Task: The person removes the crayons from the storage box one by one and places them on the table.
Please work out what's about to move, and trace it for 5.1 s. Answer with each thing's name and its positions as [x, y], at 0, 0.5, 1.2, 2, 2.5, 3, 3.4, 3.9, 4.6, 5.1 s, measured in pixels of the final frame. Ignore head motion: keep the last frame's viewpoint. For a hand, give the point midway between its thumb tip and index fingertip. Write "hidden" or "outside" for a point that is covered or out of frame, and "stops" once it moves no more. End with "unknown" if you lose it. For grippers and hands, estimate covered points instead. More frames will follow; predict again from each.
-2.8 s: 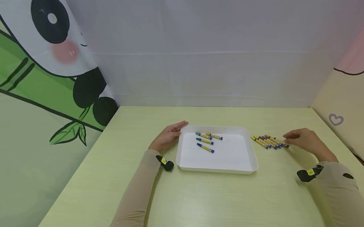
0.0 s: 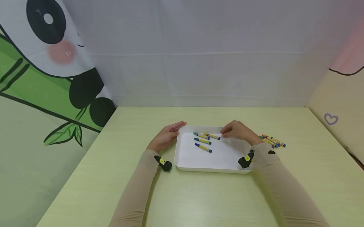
yellow crayon: [212, 136] [212, 136] [212, 136] [215, 135] [220, 130] [230, 129] [239, 130] [249, 131] [268, 134] [274, 137]
right hand: [216, 135] [214, 137] [213, 139] [217, 136] [223, 132] [232, 132] [241, 133] [251, 135] [269, 139] [276, 141]

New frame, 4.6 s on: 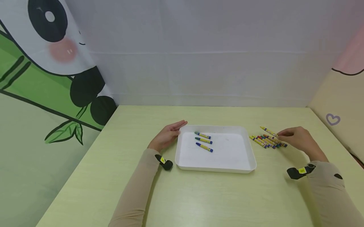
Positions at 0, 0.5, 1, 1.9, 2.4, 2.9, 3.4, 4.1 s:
yellow crayon: [269, 131] [275, 135] [279, 138] [280, 140] stops
right hand: [270, 136] [277, 139] [281, 141] [282, 144] [278, 137] [265, 130] [250, 125] [229, 126]

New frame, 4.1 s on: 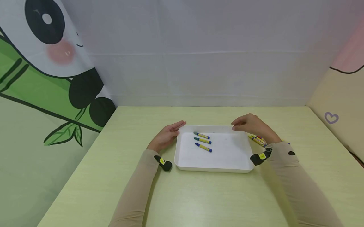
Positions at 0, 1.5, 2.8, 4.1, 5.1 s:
dark green crayon in yellow wrapper: [202, 141] [202, 141] [201, 144] [207, 138] [233, 131]
right hand: [227, 126] [203, 139] [201, 146] [209, 140] [234, 135]

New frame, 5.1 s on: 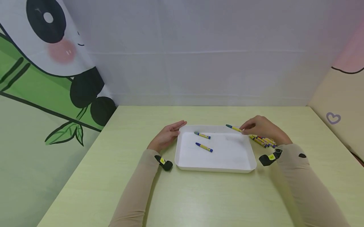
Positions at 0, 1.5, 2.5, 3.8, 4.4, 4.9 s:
dark green crayon in yellow wrapper: [234, 128] [255, 136] [258, 144] stops
right hand: [236, 131] [254, 141] [256, 147] [257, 145] [251, 139] [242, 133]

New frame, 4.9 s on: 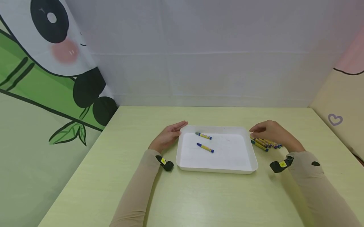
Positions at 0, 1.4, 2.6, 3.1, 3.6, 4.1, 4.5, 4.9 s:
light green crayon in yellow wrapper: [204, 136] [204, 136] [203, 136] [203, 136] [204, 136] [205, 134] [210, 131] [217, 128]
right hand: [244, 133] [215, 131] [202, 138] [202, 139] [204, 138] [206, 136] [210, 134] [218, 131]

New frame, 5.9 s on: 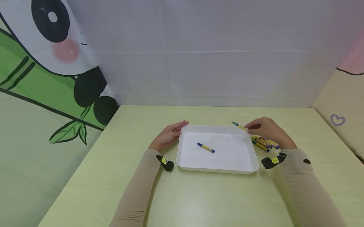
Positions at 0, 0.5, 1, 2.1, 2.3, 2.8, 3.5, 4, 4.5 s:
light green crayon in yellow wrapper: [240, 126] [252, 125] [262, 127] [284, 136] [285, 137] [288, 140] stops
right hand: [241, 130] [251, 129] [262, 131] [284, 140] [286, 141] [289, 143] [290, 144] [289, 141] [282, 136]

